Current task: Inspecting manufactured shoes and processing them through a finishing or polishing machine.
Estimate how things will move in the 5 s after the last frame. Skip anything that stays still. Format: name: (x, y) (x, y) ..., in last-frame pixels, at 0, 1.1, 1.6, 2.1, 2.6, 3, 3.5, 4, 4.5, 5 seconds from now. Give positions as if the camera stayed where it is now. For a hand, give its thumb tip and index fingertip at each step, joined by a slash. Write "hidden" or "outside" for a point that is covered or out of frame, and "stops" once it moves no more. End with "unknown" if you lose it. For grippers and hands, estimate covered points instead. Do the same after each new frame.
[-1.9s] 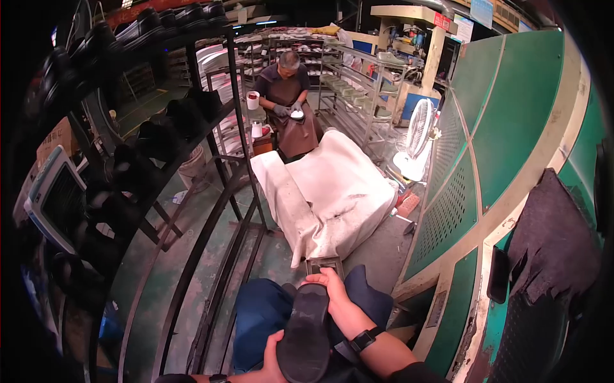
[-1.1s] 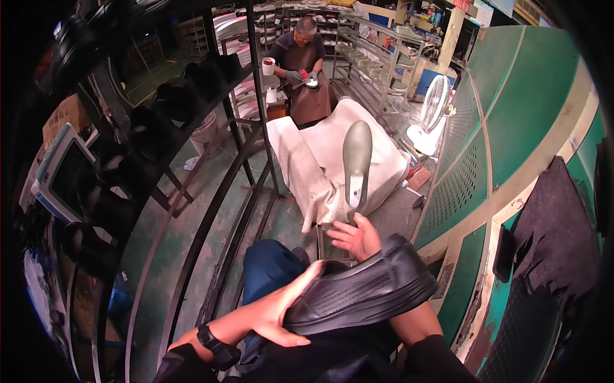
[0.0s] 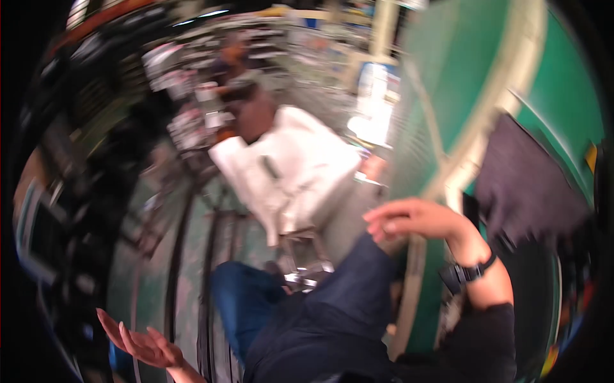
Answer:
black leather shoe: hidden (507, 264) (519, 289) (327, 296) (298, 303) (293, 310) (294, 308) (312, 269) (303, 285) (342, 278)
olive green shoe last: hidden (517, 233) (544, 257) hidden hidden hidden hidden hidden hidden (317, 256)
left hand: (140, 331)/(117, 322) (250, 277)/(252, 267) (329, 273)/(342, 266) (308, 286)/(312, 277) (287, 252)/(283, 248) (296, 260)/(306, 260) (298, 258)/(311, 257) (278, 266)/(301, 262) (267, 297)/(298, 280) (307, 312)/(296, 262)
right hand: (389, 228)/(369, 220) (517, 244)/(524, 234) (542, 272)/(533, 268) (359, 238)/(350, 244) (299, 253)/(293, 257) (302, 253)/(293, 265) (304, 254)/(297, 265) (335, 227)/(317, 233) (332, 222)/(313, 223) (324, 265)/(311, 271)

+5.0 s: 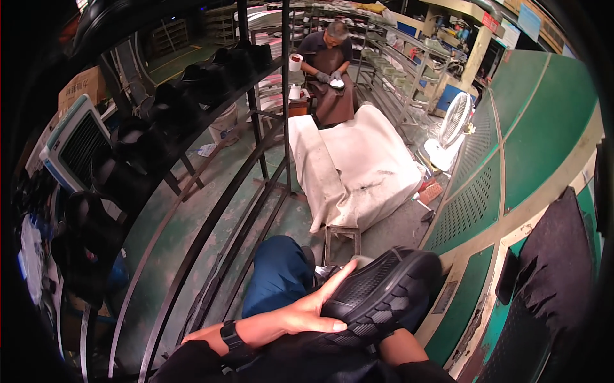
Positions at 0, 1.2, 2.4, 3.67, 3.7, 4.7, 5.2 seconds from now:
black leather shoe: (382, 292) (67, 299) hidden hidden hidden (69, 298) (69, 298)
black leather shoe: hidden hidden (503, 326) (489, 352) (462, 338) (322, 302) (316, 303)
olive green shoe last: (362, 261) (336, 160) stops
left hand: (347, 317)/(349, 263) (80, 321)/(62, 305) (295, 250)/(296, 243) (429, 315)/(448, 299) (425, 314)/(446, 300) (348, 251)/(355, 258) (341, 261)/(352, 264)
right hand: (364, 272)/(350, 274) (284, 259)/(268, 238) (539, 287)/(546, 288) (542, 332)/(539, 299) (540, 324)/(537, 287) (352, 253)/(340, 258) (340, 261)/(333, 262)

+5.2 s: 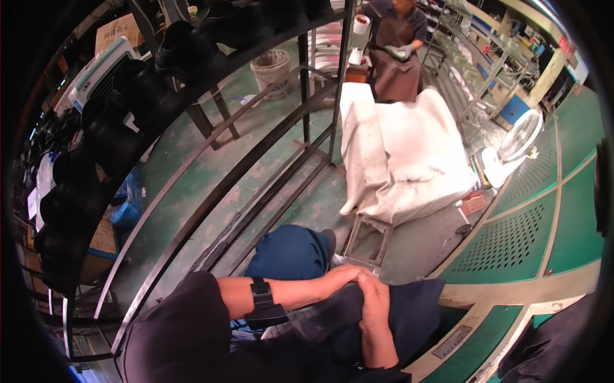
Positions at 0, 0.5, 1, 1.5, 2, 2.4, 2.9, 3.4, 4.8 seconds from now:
black leather shoe: (317, 314) (348, 304) (338, 316) (357, 249) (275, 296) hidden (48, 287) hidden hidden
olive green shoe last: hidden hidden hidden (379, 227) (393, 144) stops
left hand: (362, 274)/(373, 279) (328, 294)/(348, 305) (310, 321)/(333, 331) (236, 338)/(293, 244) (265, 343)/(263, 296) unknown
right hand: (360, 277)/(352, 273) (414, 241)/(383, 247) (389, 254)/(381, 248) (424, 239)/(398, 223) (318, 292)/(296, 228) unknown

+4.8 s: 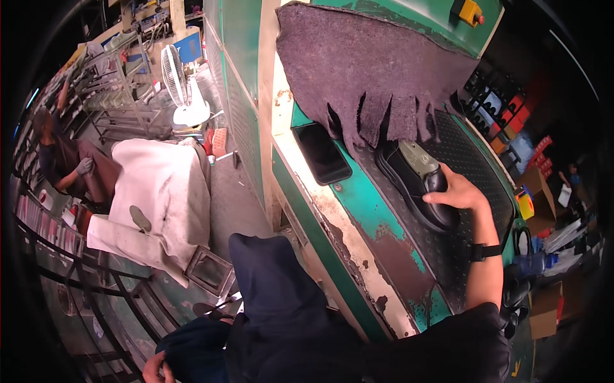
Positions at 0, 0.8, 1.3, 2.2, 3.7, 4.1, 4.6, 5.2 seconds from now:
black leather shoe: (417, 187) (231, 331) (228, 344) (230, 349) (214, 354) outside hidden hidden
olive green shoe last: (417, 158) hidden hidden hidden (244, 253) (129, 183) hidden hidden
left hand: (164, 362)/(162, 357) (215, 352)/(231, 319) (213, 342)/(213, 330) (184, 296)/(199, 290) outside/(194, 348) outside unknown
right hand: (426, 202)/(436, 163) (223, 244)/(216, 251) (207, 287)/(207, 297) (198, 301)/(196, 306) (203, 282)/(201, 299) (161, 302)/(167, 316) unknown

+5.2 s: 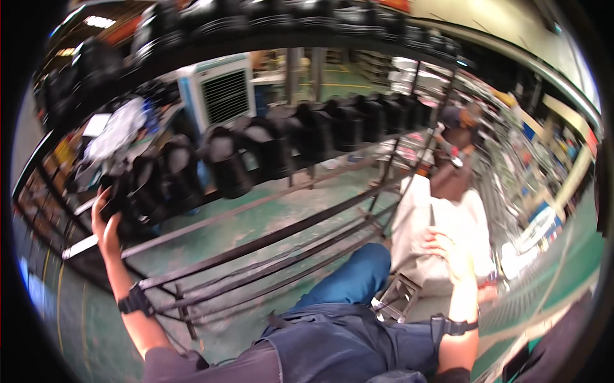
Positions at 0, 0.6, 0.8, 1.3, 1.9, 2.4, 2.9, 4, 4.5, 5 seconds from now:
black leather shoe: (115, 201) (119, 207) (221, 185) (390, 205) (375, 171) stops
left hand: (116, 216)/(108, 197) (161, 249)/(159, 267) (265, 272)/(258, 294) (385, 282)/(375, 282) (394, 190)/(391, 182) (390, 188)/(386, 176) (360, 191)/(353, 161) (378, 245)/(379, 242) (387, 248)/(389, 248) (397, 264)/(397, 259)
right hand: (438, 237)/(430, 231) (438, 254)/(429, 250) (438, 257)/(429, 253) (416, 270)/(404, 268) (426, 285)/(419, 283) (427, 282)/(419, 281) (433, 271)/(424, 268) unknown

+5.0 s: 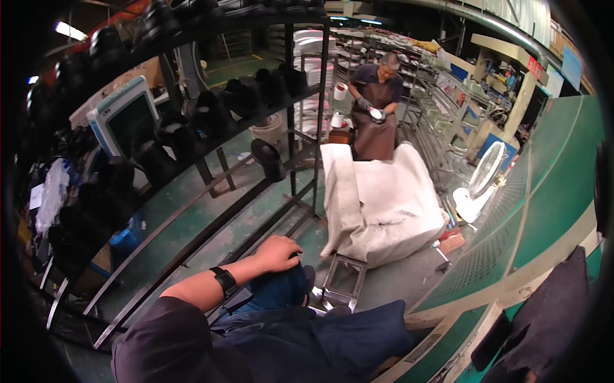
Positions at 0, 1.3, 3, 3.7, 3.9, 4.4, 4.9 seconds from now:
black leather shoe: hidden (339, 328) (302, 312) (341, 324) (296, 296) (121, 247) (42, 279)
olive green shoe last: hidden hidden hidden (385, 224) (386, 166) (324, 214) (324, 214)
left hand: (299, 259)/(301, 252) (331, 307)/(350, 310) (286, 296)/(309, 310) (274, 346)/(317, 289) (252, 316)/(269, 257) (119, 303)/(106, 264) unknown
right hand: (529, 362)/(531, 368) (412, 299)/(400, 295) (351, 264)/(335, 266) (380, 256)/(364, 255) (330, 255)/(313, 257) (301, 280)/(306, 250) (349, 253)/(341, 243)

